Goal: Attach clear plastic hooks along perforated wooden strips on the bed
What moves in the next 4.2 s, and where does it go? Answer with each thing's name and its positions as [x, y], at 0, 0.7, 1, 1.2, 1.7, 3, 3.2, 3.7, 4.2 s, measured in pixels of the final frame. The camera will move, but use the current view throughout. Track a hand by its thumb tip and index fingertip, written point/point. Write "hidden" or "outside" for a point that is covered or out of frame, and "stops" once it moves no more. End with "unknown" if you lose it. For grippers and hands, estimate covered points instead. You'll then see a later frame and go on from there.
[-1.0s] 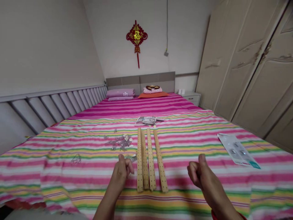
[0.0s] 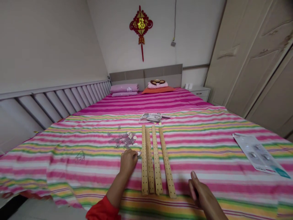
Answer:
clear plastic hook with white backing: [138, 153] [130, 160] [133, 160] [135, 161] [132, 162] [173, 197] [171, 197] [173, 192] [174, 186]
left hand: [135, 156]/[138, 156] [129, 162]/[132, 159] [133, 166]/[135, 162] [134, 165]/[135, 162] [131, 164]/[134, 162] [170, 193]/[167, 193] [170, 191]/[167, 192] [173, 185]/[170, 186] [170, 191]/[169, 190]
right hand: [190, 172]/[195, 197] [154, 165]/[157, 170] [142, 155]/[139, 157] [140, 155]/[137, 158] [139, 149]/[141, 154] [177, 188]/[172, 185] [176, 194]/[173, 194] [177, 194]/[177, 195] [175, 188]/[178, 196]

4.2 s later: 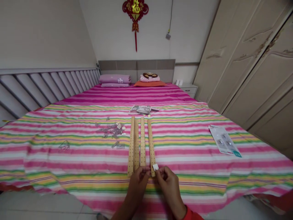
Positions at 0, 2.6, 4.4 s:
left hand: [152, 171]/[151, 171] [145, 163]/[156, 172] unknown
right hand: [156, 169]/[158, 175] [160, 164]/[157, 171] [153, 156]/[153, 161]

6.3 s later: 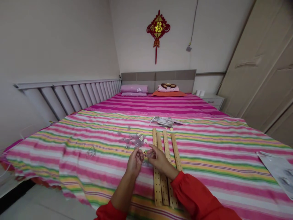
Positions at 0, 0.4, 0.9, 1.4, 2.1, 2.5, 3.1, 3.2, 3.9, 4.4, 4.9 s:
clear plastic hook with white backing: [143, 153] [142, 150] [139, 148] [145, 152] [182, 176] [191, 181] [187, 183] [186, 183] [184, 184] [184, 184] [185, 187]
left hand: [139, 146]/[138, 151] [139, 147]/[139, 151] [134, 147]/[136, 151] [140, 150]/[142, 155] [174, 172]/[176, 173] [194, 183]/[188, 178] [185, 181]/[183, 178] [184, 181]/[183, 179] [179, 181]/[183, 182] [179, 182]/[183, 184] [180, 185]/[186, 180]
right hand: [149, 159]/[147, 145] [147, 156]/[146, 143] [150, 155]/[147, 145] [150, 153]/[148, 152] [185, 180]/[181, 182] [195, 182]/[191, 188] [188, 178]/[191, 184] [188, 178]/[190, 184] [185, 177]/[189, 183] stops

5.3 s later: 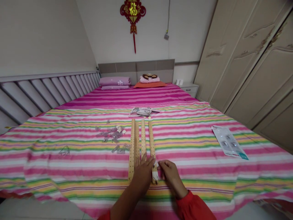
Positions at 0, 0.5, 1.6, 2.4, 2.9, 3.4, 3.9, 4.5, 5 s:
clear plastic hook with white backing: hidden hidden [117, 127] [153, 155] [154, 162] [158, 163] [154, 149] stops
left hand: [150, 170]/[157, 159] [151, 173]/[156, 159] [124, 132]/[126, 132] [150, 157]/[147, 155] [149, 167]/[157, 169] [150, 170]/[156, 168] [153, 148]/[152, 147] [149, 150]/[153, 149] [149, 151]/[154, 152]
right hand: [159, 160]/[159, 166] [158, 165]/[160, 172] [159, 155]/[158, 159] [156, 156]/[155, 153] [158, 161]/[155, 171] [160, 162]/[160, 164] [156, 146]/[157, 148] stops

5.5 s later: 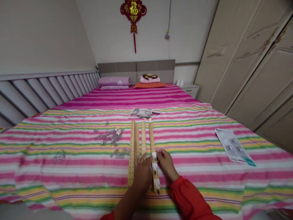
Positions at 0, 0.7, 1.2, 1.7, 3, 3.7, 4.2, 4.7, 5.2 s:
clear plastic hook with white backing: hidden hidden hidden hidden hidden [118, 131] [117, 131] [142, 152] [153, 168]
left hand: [148, 166]/[154, 158] [150, 166]/[152, 156] [150, 167]/[152, 157] [149, 166]/[153, 157] [147, 157]/[153, 150] [119, 131]/[119, 131] [118, 131]/[117, 131] [141, 154]/[140, 153] [148, 169]/[156, 164]
right hand: [156, 152]/[156, 153] [156, 157]/[156, 151] [154, 156]/[156, 152] [154, 156]/[155, 152] [156, 154]/[154, 150] [158, 152]/[155, 152] [158, 152]/[155, 154] [158, 153]/[156, 154] [154, 163]/[153, 159]

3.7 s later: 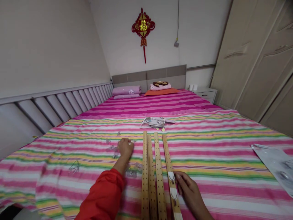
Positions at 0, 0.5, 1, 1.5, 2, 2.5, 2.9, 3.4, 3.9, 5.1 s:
clear plastic hook with white backing: [130, 142] [129, 144] [157, 175] [173, 200] [176, 197] [173, 184] [173, 178] [171, 163] [169, 163] [171, 165]
left hand: [131, 143]/[130, 142] [129, 144]/[129, 144] [157, 179]/[156, 176] [167, 201]/[177, 196] [174, 208]/[167, 172] [171, 184]/[168, 183] [171, 175]/[168, 175] [172, 160]/[170, 159] [166, 161]/[168, 158] [166, 172]/[172, 163]
right hand: [177, 174]/[172, 173] [177, 174]/[173, 176] [177, 177]/[174, 177] [174, 194]/[172, 186] [176, 191]/[175, 179] [174, 188]/[176, 190] [178, 182]/[176, 183] [174, 161]/[174, 163] [170, 160]/[172, 164] [168, 158]/[174, 164]

